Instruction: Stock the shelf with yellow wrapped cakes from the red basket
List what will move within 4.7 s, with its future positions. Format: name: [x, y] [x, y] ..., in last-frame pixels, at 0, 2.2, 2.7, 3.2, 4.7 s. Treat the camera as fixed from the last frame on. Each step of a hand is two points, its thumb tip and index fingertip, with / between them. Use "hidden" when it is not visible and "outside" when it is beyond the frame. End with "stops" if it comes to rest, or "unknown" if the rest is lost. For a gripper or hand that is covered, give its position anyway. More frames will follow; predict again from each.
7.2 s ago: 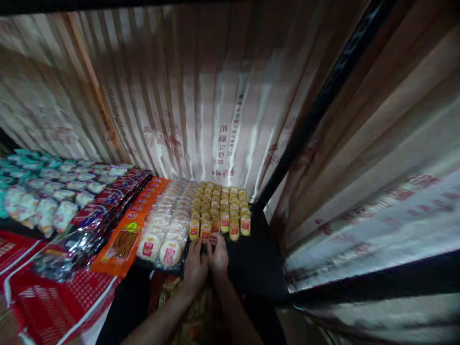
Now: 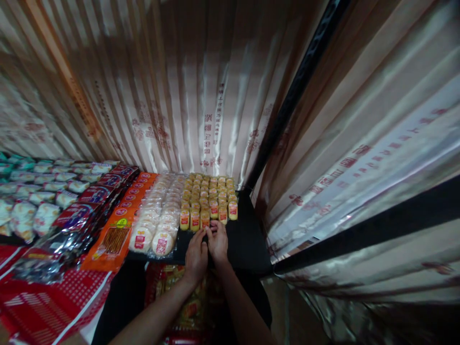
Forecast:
yellow wrapped cake: hidden [182, 291] [189, 282] [201, 266] [218, 227]
left hand: [203, 244]/[207, 232] [179, 291]/[180, 289] [187, 281]/[188, 275] [193, 263]/[193, 253] [218, 243]/[219, 228]
right hand: [209, 226]/[210, 224] [187, 293]/[181, 288] [195, 281]/[192, 279] [209, 258]/[205, 254] [221, 232]/[221, 224]

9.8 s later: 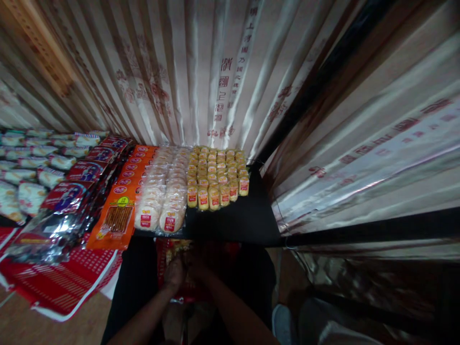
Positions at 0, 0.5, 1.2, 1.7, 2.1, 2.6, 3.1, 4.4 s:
yellow wrapped cake: hidden [195, 254] [214, 244] [229, 240] [229, 237] [237, 226] [248, 210] [244, 193]
left hand: [179, 264]/[183, 259] [194, 263]/[196, 250] [214, 249]/[210, 237] [225, 254]/[222, 243] [226, 245]/[224, 235] [232, 234]/[230, 225] [240, 222]/[243, 211] [244, 215]/[245, 201]
right hand: [183, 267]/[177, 263] [201, 263]/[196, 248] [221, 257]/[216, 244] [246, 242]/[238, 230] [245, 241]/[241, 230] [248, 229]/[247, 221] [251, 214]/[252, 204] [249, 198]/[249, 186]

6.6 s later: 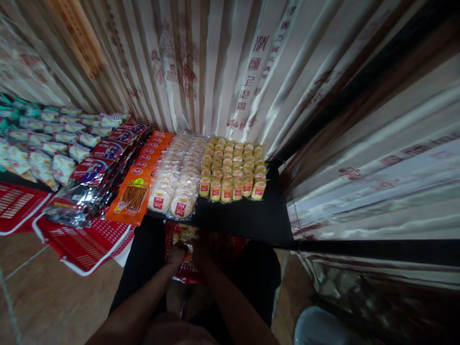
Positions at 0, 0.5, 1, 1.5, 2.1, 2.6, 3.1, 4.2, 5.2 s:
yellow wrapped cake: hidden [187, 244] [196, 250] [205, 251] [246, 238] [279, 216] [295, 172] [272, 158] [274, 157]
right hand: [196, 253]/[189, 243] [193, 249]/[189, 240] [198, 246]/[195, 249] [210, 246]/[204, 238] [246, 237]/[244, 221] [278, 222]/[279, 210] [296, 179]/[296, 172] [276, 163]/[276, 159] [275, 163]/[277, 157]

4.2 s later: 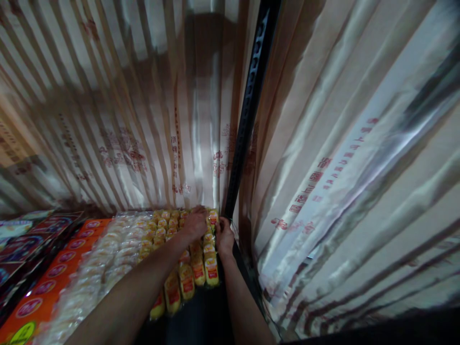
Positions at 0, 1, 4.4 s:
yellow wrapped cake: [213, 219] [213, 220] [201, 244]
right hand: [219, 224]/[218, 219] [218, 224]/[219, 216] outside

